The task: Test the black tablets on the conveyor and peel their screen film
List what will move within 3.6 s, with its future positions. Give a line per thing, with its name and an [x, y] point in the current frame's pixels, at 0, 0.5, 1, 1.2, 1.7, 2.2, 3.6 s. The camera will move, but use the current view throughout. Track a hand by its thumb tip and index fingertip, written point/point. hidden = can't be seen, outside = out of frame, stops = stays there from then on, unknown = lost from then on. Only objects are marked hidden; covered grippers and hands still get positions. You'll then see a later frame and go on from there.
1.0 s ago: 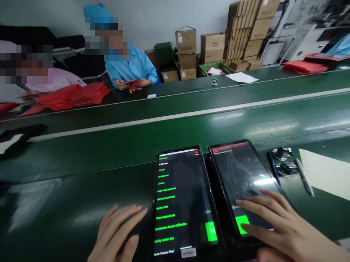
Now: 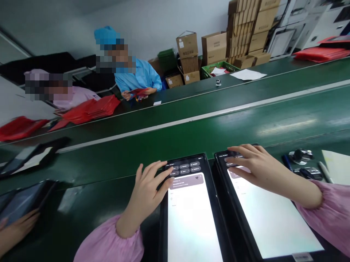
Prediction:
left hand: [169, 179]/[173, 170] [164, 181]/[169, 170] [190, 175]/[192, 161] [198, 183]/[197, 165] [199, 190]/[198, 170] [146, 204]/[156, 198] [169, 133]/[170, 138]
right hand: [230, 166]/[226, 163] [244, 154]/[236, 150] [262, 143]/[251, 135] [261, 147]/[250, 137] [261, 158]/[253, 137] [307, 204]/[285, 184] [237, 124]/[235, 126]

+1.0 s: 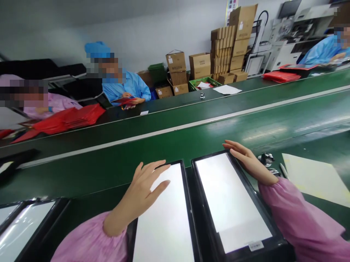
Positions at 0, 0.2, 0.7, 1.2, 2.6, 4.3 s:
left hand: [166, 182]/[170, 169] [173, 189]/[176, 172] [174, 196]/[175, 177] [117, 215]/[132, 209] [151, 142]/[153, 147] [201, 170]/[204, 161]
right hand: [229, 149]/[223, 142] [229, 153]/[223, 144] [231, 162]/[225, 144] [265, 200]/[249, 184] [213, 133]/[212, 135] [240, 209]/[242, 221]

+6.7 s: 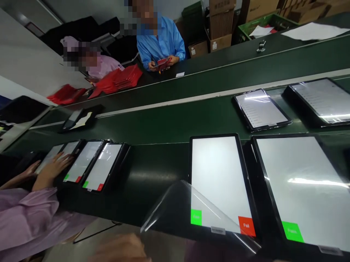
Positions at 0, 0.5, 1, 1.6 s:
clear screen film: hidden hidden [215, 173] [219, 114]

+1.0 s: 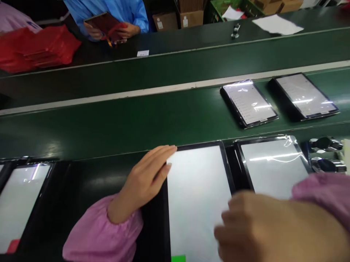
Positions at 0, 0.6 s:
clear screen film: [200, 200] [200, 118]
left hand: [167, 167]/[176, 151] outside/[154, 208]
right hand: [224, 251]/outside [226, 107]/[232, 106]

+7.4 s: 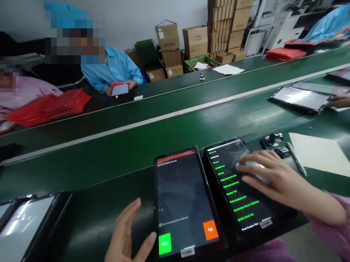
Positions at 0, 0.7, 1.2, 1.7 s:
left hand: [147, 222]/[138, 201] [151, 171]/[159, 161] [156, 173]/[163, 164] [161, 172]/[161, 161]
right hand: [242, 176]/[234, 171] [220, 154]/[216, 153] [219, 158]/[213, 157] [243, 134]/[232, 139]

